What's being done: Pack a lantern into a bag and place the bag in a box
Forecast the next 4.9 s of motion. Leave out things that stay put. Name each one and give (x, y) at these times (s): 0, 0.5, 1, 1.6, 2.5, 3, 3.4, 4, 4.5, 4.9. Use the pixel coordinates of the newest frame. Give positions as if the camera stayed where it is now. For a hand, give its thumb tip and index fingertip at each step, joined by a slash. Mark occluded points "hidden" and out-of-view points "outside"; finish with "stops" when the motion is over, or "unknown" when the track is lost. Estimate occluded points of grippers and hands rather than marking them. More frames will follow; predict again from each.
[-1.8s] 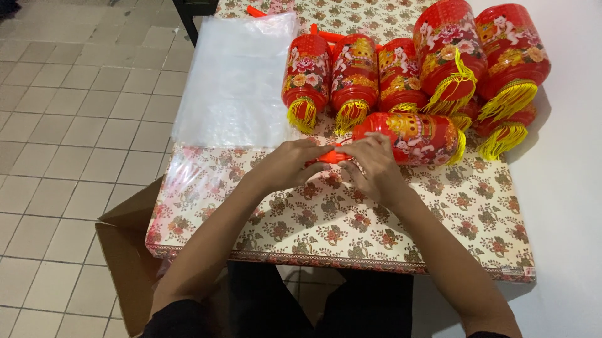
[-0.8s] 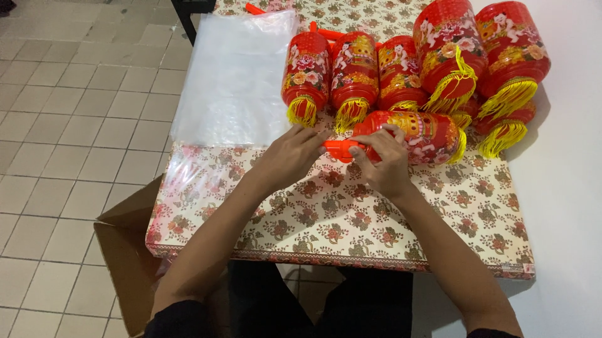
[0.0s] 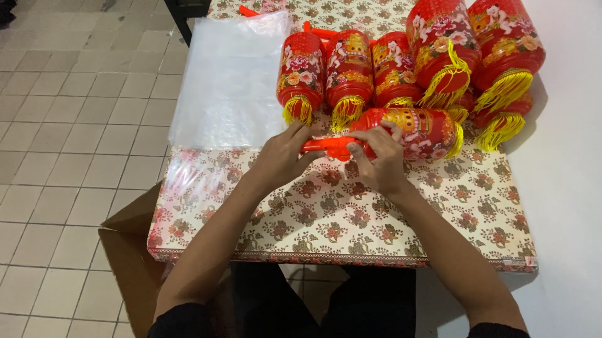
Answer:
red lantern with yellow tassel: (409, 133) (410, 134) (411, 133) (411, 136) (404, 137) (382, 124) (394, 116) (395, 131) (406, 134) (408, 133)
orange plastic lantern handle: (325, 145) (326, 145) (327, 149) (329, 150) (311, 118) (295, 115) (305, 126) (325, 152) stops
left hand: (325, 153)/(319, 137) (327, 152)/(320, 135) (329, 164)/(321, 140) (327, 157)/(320, 147) (307, 132)/(313, 116) (288, 122)/(305, 128) (299, 132)/(314, 136) (326, 160)/(325, 145) (325, 166)/(327, 150) (327, 165)/(325, 152)
right hand: (348, 143)/(348, 136) (349, 143)/(348, 133) (346, 148)/(345, 138) (349, 145)/(349, 136) (371, 143)/(378, 115) (369, 136)/(400, 101) (404, 132)/(430, 95) (355, 144)/(374, 110) (359, 149)/(362, 123) (333, 162)/(343, 152)

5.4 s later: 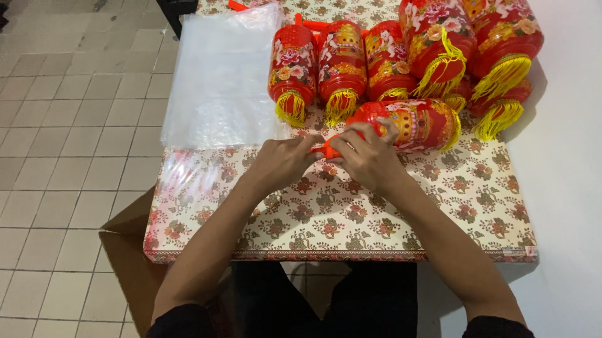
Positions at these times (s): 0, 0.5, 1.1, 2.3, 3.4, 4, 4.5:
orange plastic lantern handle: (318, 150) (322, 149) (323, 148) (320, 149) (308, 141) (313, 154) (280, 115)
left hand: (322, 155)/(321, 141) (321, 153)/(320, 145) (325, 155)/(324, 144) (319, 154)/(319, 144) (317, 149)/(316, 135) (321, 162)/(322, 151) (288, 123)/(288, 107)

